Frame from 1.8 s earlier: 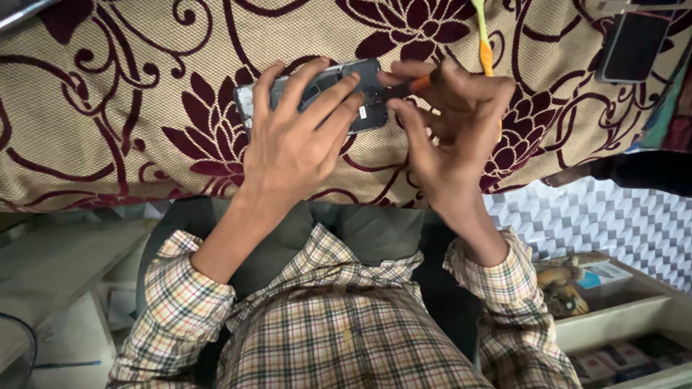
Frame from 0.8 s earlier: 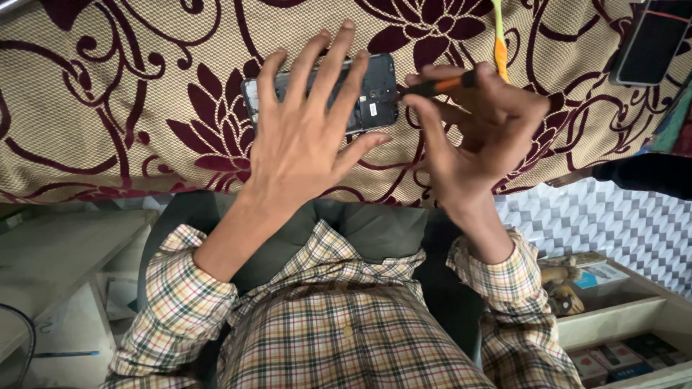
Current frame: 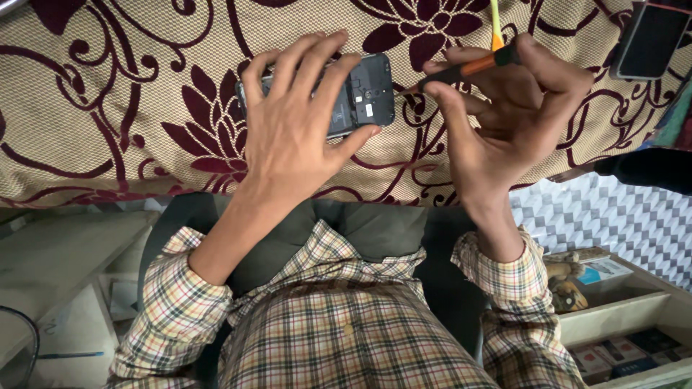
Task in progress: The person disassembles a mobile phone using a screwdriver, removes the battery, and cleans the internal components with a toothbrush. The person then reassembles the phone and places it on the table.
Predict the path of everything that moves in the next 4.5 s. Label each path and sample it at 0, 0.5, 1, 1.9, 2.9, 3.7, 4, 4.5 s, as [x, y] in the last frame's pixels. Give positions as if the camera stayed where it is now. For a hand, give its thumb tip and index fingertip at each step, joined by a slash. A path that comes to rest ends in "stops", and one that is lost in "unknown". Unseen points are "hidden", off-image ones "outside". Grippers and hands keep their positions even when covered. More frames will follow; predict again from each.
smartphone with back cover removed: [320, 97] [319, 99] [317, 101] [322, 108] [311, 88] [312, 88] [310, 86] [313, 92]
orange and black screwdriver: [460, 71] [441, 55] [405, 78] [405, 83] [436, 77] [421, 66] [404, 73] [420, 70]
left hand: [378, 134]/[349, 60] [376, 136]/[349, 58] [366, 138]/[346, 64] [368, 149]/[356, 72] [371, 119]/[356, 76] stops
right hand: [441, 78]/[525, 50] [421, 70]/[431, 19] [400, 80]/[385, 63] [369, 129]/[390, 63] [438, 73]/[508, 60] [401, 90]/[468, 61] [399, 77]/[446, 54] [396, 90]/[466, 66]

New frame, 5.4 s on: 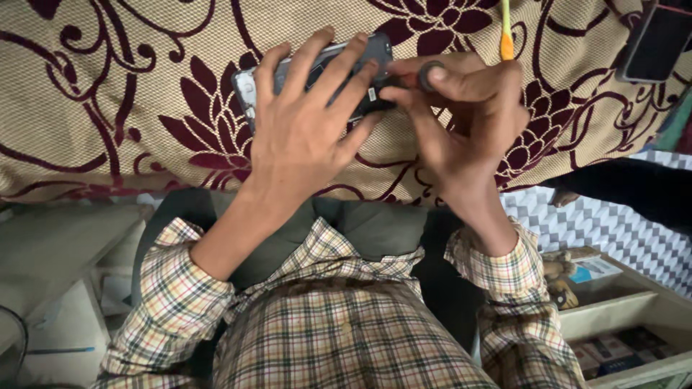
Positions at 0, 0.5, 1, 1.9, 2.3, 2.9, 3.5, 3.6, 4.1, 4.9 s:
orange and black screwdriver: [411, 80] [417, 78] [413, 74] [418, 65] [407, 92] [415, 74] [426, 65] [426, 68] [417, 75] [427, 58]
left hand: [378, 116]/[365, 66] [372, 118]/[364, 66] [374, 114]/[364, 72] [373, 116]/[367, 66] [375, 121]/[368, 68] [368, 117]/[366, 64] [372, 115]/[363, 67] [371, 116]/[363, 67] [377, 112]/[357, 36] [374, 119]/[367, 45]
right hand: [400, 83]/[444, 77] [409, 81]/[456, 70] [409, 80]/[452, 63] [411, 88]/[455, 65] [379, 102]/[441, 96] [392, 88]/[462, 62] [405, 91]/[526, 52] [398, 87]/[503, 50] [394, 87]/[450, 69] [398, 64]/[473, 44]

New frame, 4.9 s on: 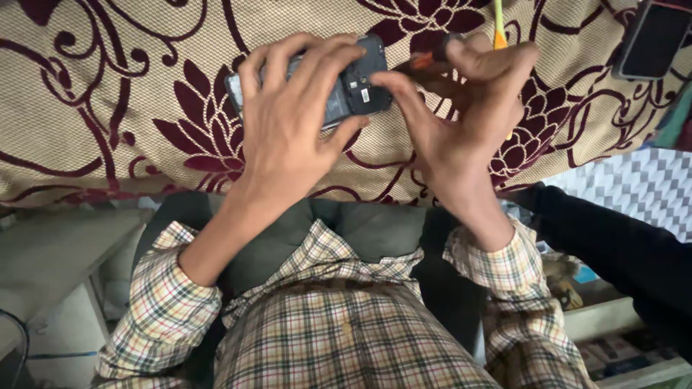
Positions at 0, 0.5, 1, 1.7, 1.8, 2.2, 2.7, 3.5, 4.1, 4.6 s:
smartphone with back cover removed: [309, 84] [309, 86] [306, 85] [312, 81] [303, 83] [309, 85] [303, 97] [301, 102] [308, 98] [303, 99]
orange and black screwdriver: [417, 63] [412, 64] [403, 73] [470, 36] [479, 31] [510, 14] stops
yellow and green toothbrush: [501, 39] [501, 39] [501, 39] [501, 39] [501, 39] [486, 58] [375, 125] [353, 143] [329, 177] [339, 131]
left hand: [368, 124]/[357, 50] [366, 122]/[352, 49] [363, 121]/[349, 45] [360, 121]/[352, 47] [353, 120]/[342, 52] [360, 140]/[351, 34] [315, 140]/[282, 33] [314, 145]/[292, 56] [306, 145]/[295, 56] [284, 104]/[246, 26]
right hand: [387, 70]/[461, 49] [394, 85]/[461, 61] [380, 90]/[448, 74] [460, 54]/[522, 18] [529, 38]/outside [488, 67]/[504, 50] [405, 159]/[395, 133] [376, 165]/[381, 150] [347, 193]/[346, 178] [366, 143]/[364, 132]

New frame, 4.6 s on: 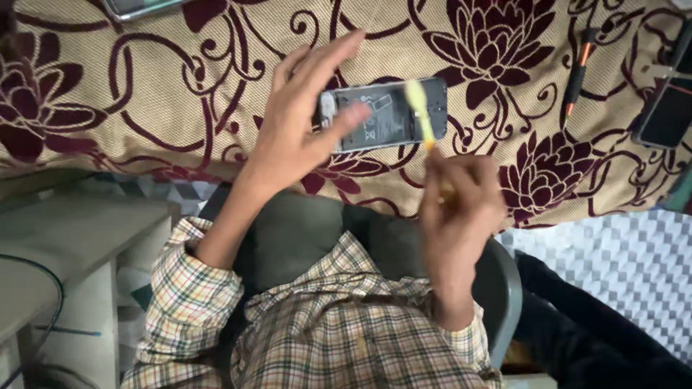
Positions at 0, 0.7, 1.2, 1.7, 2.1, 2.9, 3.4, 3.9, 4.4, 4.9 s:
smartphone with back cover removed: [383, 115] [380, 104] [379, 104] [371, 109] [370, 109] [367, 108] [374, 109] [360, 102] [384, 102] [378, 103]
yellow and green toothbrush: [430, 148] [402, 142] [418, 118] [433, 114] [434, 143] [440, 172] [427, 150] [428, 134] [356, 130] [334, 159]
left hand: [364, 116]/[349, 45] [312, 58]/[308, 26] [355, 103]/[356, 69] [377, 156]/[392, 108] [375, 147]/[393, 107] [375, 144]/[387, 107] [377, 147]/[379, 70] [365, 147]/[337, 47] [267, 40]/[280, 13] [329, 71]/[342, 32]
right hand: [427, 161]/[427, 151] [405, 166]/[402, 154] [421, 149]/[423, 141] [435, 143]/[437, 132] [438, 168]/[440, 155] [423, 195]/[431, 180] [421, 176]/[423, 158] [427, 153]/[431, 143] [365, 177]/[359, 145] [344, 190]/[340, 165]

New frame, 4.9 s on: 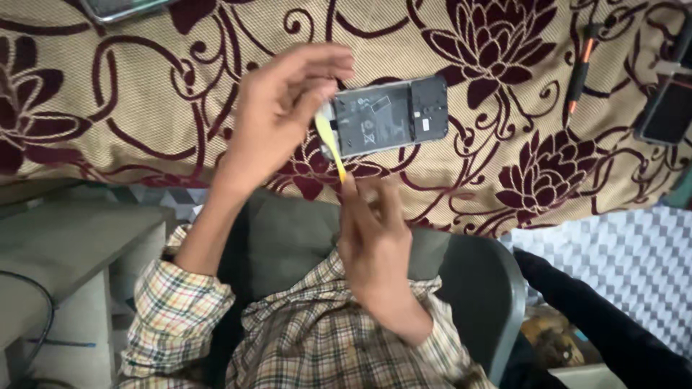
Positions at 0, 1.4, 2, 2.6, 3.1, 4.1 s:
smartphone with back cover removed: [383, 117] [372, 119] [366, 115] [373, 115] [365, 118] [370, 113]
yellow and green toothbrush: [344, 175] [339, 183] [375, 208] [346, 170] [352, 171] [345, 189]
left hand: [336, 88]/[349, 50] [340, 97]/[351, 62] [331, 107]/[341, 70] [343, 96]/[348, 58] [303, 48]/[331, 53] [338, 109]/[342, 57]
right hand: [350, 203]/[347, 178] [358, 216]/[348, 188] [387, 236]/[379, 210] [359, 226]/[355, 174] [356, 216]/[356, 175] [357, 233]/[350, 194]

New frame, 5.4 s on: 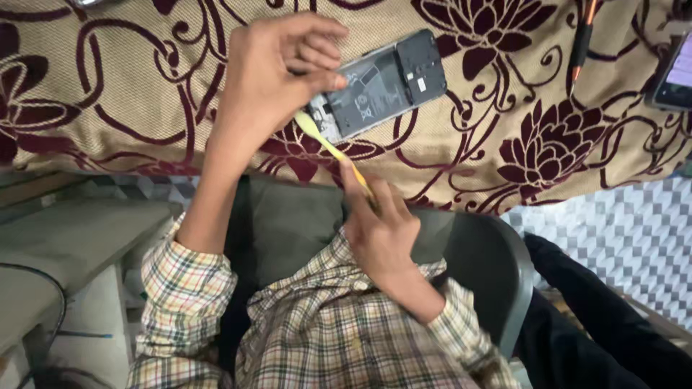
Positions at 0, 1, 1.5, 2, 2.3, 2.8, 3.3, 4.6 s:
smartphone with back cover removed: [374, 86] [365, 64] hidden hidden hidden hidden hidden hidden
yellow and green toothbrush: [343, 159] [440, 72] [490, 74] [490, 81] [490, 86] [502, 61] [497, 57] [509, 62]
black keypad phone: outside outside outside outside outside [385, 67] [379, 96] [415, 53]
left hand: [343, 77]/[345, 34] [372, 129]/outside unknown
right hand: [362, 206]/[345, 163] [453, 134]/[445, 86] [485, 108]/[497, 80] [487, 109]/[499, 82] [488, 108]/[502, 81] [498, 96]/[519, 61] [421, 99]/[425, 63] [413, 106]/[427, 72]

